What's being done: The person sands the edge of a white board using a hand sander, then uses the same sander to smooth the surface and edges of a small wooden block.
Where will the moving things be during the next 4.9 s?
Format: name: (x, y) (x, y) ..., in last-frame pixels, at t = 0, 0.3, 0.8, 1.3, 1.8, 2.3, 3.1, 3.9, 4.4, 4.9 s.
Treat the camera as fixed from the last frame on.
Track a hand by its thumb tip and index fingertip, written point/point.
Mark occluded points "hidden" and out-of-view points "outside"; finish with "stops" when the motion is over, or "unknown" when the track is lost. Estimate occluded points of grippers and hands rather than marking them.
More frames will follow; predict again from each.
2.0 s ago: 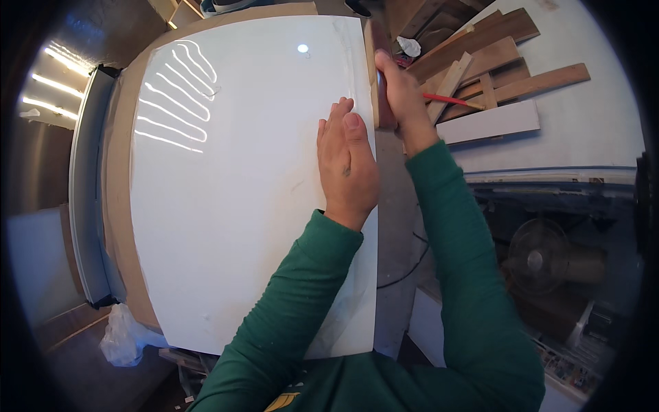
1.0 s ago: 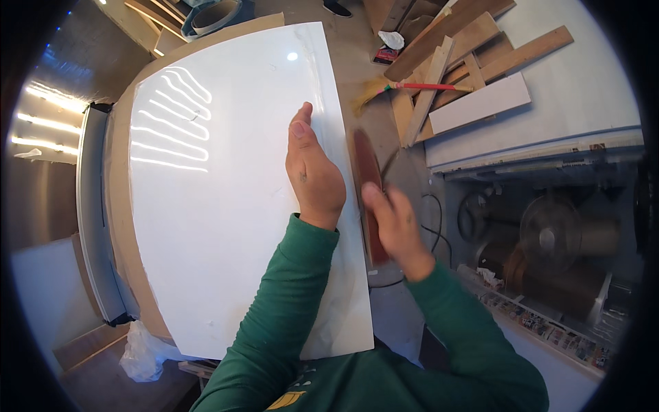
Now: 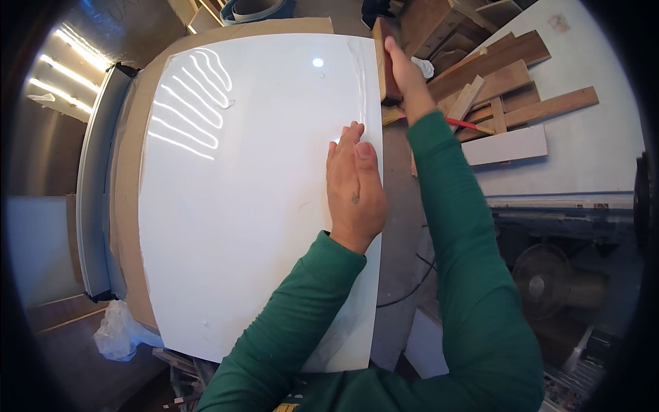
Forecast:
wooden hand plane: (386, 62) (379, 48) (392, 67) (389, 87) (393, 104) (386, 292) (384, 294) (394, 256) (385, 46) (389, 47)
left hand: (361, 144)/(359, 125) (361, 148)/(353, 127) (374, 146)/(366, 127) (362, 141)/(358, 120) (333, 142)/(354, 119) (295, 144)/(339, 117) (300, 131)/(333, 106) (305, 139)/(334, 116) (340, 135)/(354, 119) (364, 138)/(369, 125)
right hand: (387, 41)/(379, 58) (376, 26)/(370, 41) (392, 46)/(376, 58) (394, 67)/(382, 86) (401, 81)/(378, 101) (389, 285)/(379, 275) (384, 293)/(376, 289) (401, 259)/(387, 239) (388, 28)/(377, 41) (386, 28)/(383, 43)

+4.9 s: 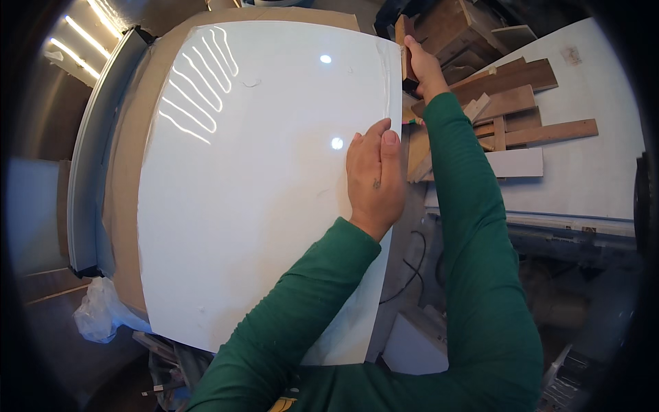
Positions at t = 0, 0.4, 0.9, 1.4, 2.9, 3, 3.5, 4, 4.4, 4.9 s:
wooden hand plane: (406, 54) (411, 45) (400, 45) (400, 55) (400, 94) (397, 140) (394, 55) (400, 127) (392, 268) (394, 124)
left hand: (387, 135)/(388, 124) (391, 135)/(391, 125) (384, 137)/(375, 120) (385, 138)/(375, 122) (374, 134)/(375, 119) (365, 134)/(368, 119) (363, 133)/(373, 118) (343, 122)/(363, 111) (332, 123)/(354, 110) (337, 118)/(355, 104)
right hand: (406, 35)/(399, 49) (413, 26)/(408, 39) (401, 27)/(400, 44) (403, 37)/(393, 49) (405, 81)/(388, 91) (405, 131)/(385, 140) (401, 30)/(385, 40) (407, 109)/(391, 129) (396, 268)/(384, 264) (403, 107)/(387, 118)

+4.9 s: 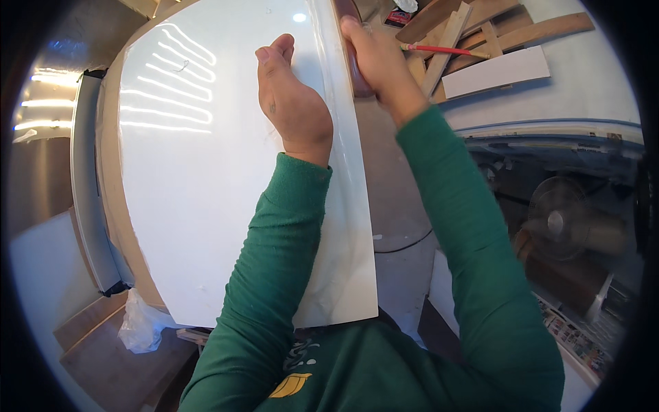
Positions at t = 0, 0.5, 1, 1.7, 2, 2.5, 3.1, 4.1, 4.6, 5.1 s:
wooden hand plane: (352, 43) (363, 44) (368, 99) (371, 132) (371, 204) (396, 324) (477, 332) (527, 358) (530, 355) (536, 363)
left hand: (256, 54)/(288, 36) (263, 47)/(298, 31) (261, 46)/(293, 30) (259, 39)/(277, 24) (259, 36)/(276, 22) (255, 29)/(269, 19) (373, 274)/(359, 259) (505, 374)/(525, 359) (512, 364)/(517, 363) (512, 374)/(521, 365)
right hand: (351, 22)/(345, 41) (362, 7)/(352, 29) (370, 78)/(365, 106) (372, 123)/(364, 138) (372, 201)/(370, 200) (400, 326)/(397, 314) (491, 331)/(477, 323) (536, 361)/(527, 350) (537, 360)/(532, 346) (534, 375)/(539, 350)

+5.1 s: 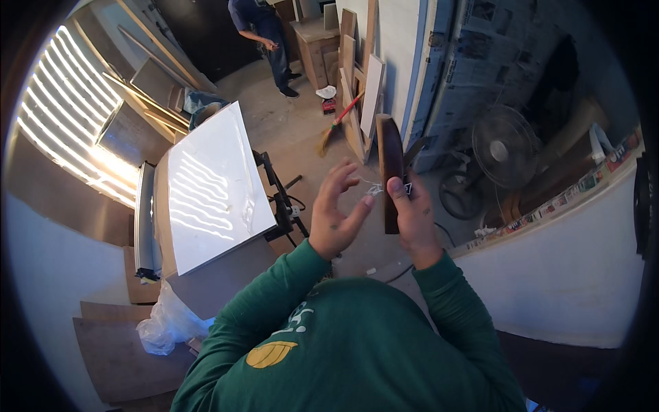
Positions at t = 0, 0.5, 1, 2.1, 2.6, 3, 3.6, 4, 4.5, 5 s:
wooden hand plane: (391, 173) (334, 176) (320, 180) (293, 166) (301, 162) (343, 134) (346, 152) (338, 156) stops
left hand: (363, 194)/(353, 178) (299, 155)/(332, 151) (294, 155)/(320, 152) (245, 136)/(289, 137) (262, 123)/(296, 133) (340, 166)/(328, 149) (316, 152)/(329, 163) (324, 181)/(340, 173) (321, 180)/(346, 172) (330, 185)/(346, 173)
right hand: (392, 179)/(386, 166) (351, 201)/(359, 176) (341, 195)/(339, 189) (335, 186)/(339, 180) (324, 185)/(327, 173) (374, 150)/(342, 164) (392, 159)/(335, 188) (387, 161)/(323, 198) (389, 164)/(326, 203) (388, 166)/(336, 207)

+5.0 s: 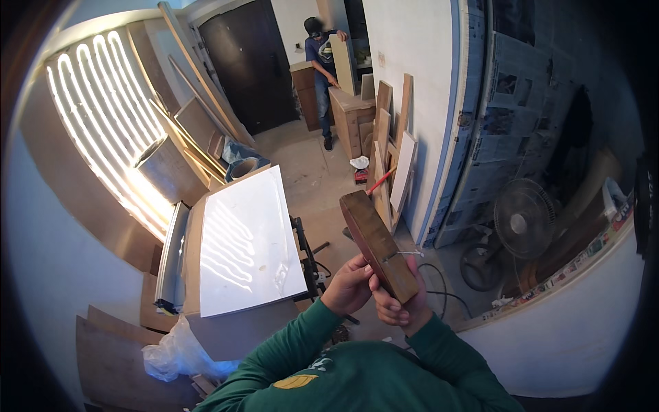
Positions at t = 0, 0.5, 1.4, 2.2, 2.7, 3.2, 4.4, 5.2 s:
wooden hand plane: (379, 246) (384, 250) (376, 259) (382, 255) (386, 260) (394, 249) (389, 245) (370, 261)
left hand: (366, 266)/(381, 257) (372, 274)/(385, 270) (367, 285)/(378, 273) (374, 292)/(383, 280) (380, 285)/(385, 275) (348, 263)/(344, 258) (373, 258)/(386, 254) (324, 318)/(324, 332)
right hand: (416, 252)/(371, 286) (423, 257)/(378, 290) (416, 261)/(374, 307) (421, 259)/(387, 302) (422, 267)/(388, 312) (432, 255)/(388, 287) (426, 252)/(379, 279) (392, 299)/(409, 256)

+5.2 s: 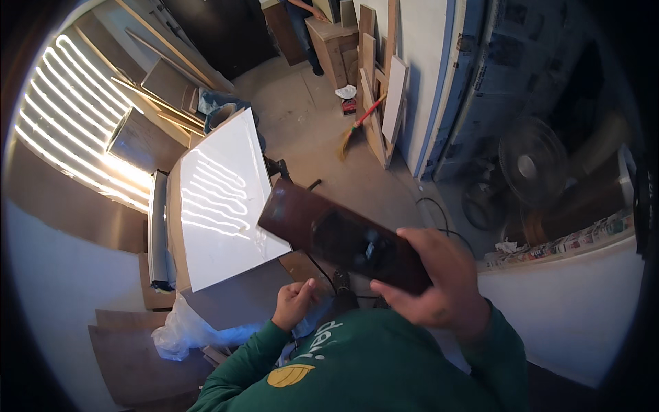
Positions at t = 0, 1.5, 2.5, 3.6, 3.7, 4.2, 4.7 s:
wooden hand plane: (348, 237) (386, 223) (398, 220) (397, 225) (396, 225) (397, 223) (379, 191)
left hand: (312, 284)/(314, 299) (363, 247)/(372, 239) (379, 239)/(390, 220) (374, 242)/(386, 227) (374, 242)/(385, 226) (384, 239)/(390, 226) (391, 283)/(392, 270)
right hand: (381, 286)/(404, 231) (415, 233)/(408, 215) (417, 236)/(415, 216) (415, 240)/(410, 214) (416, 239)/(409, 212) (417, 238)/(411, 210) (405, 227)/(416, 190)

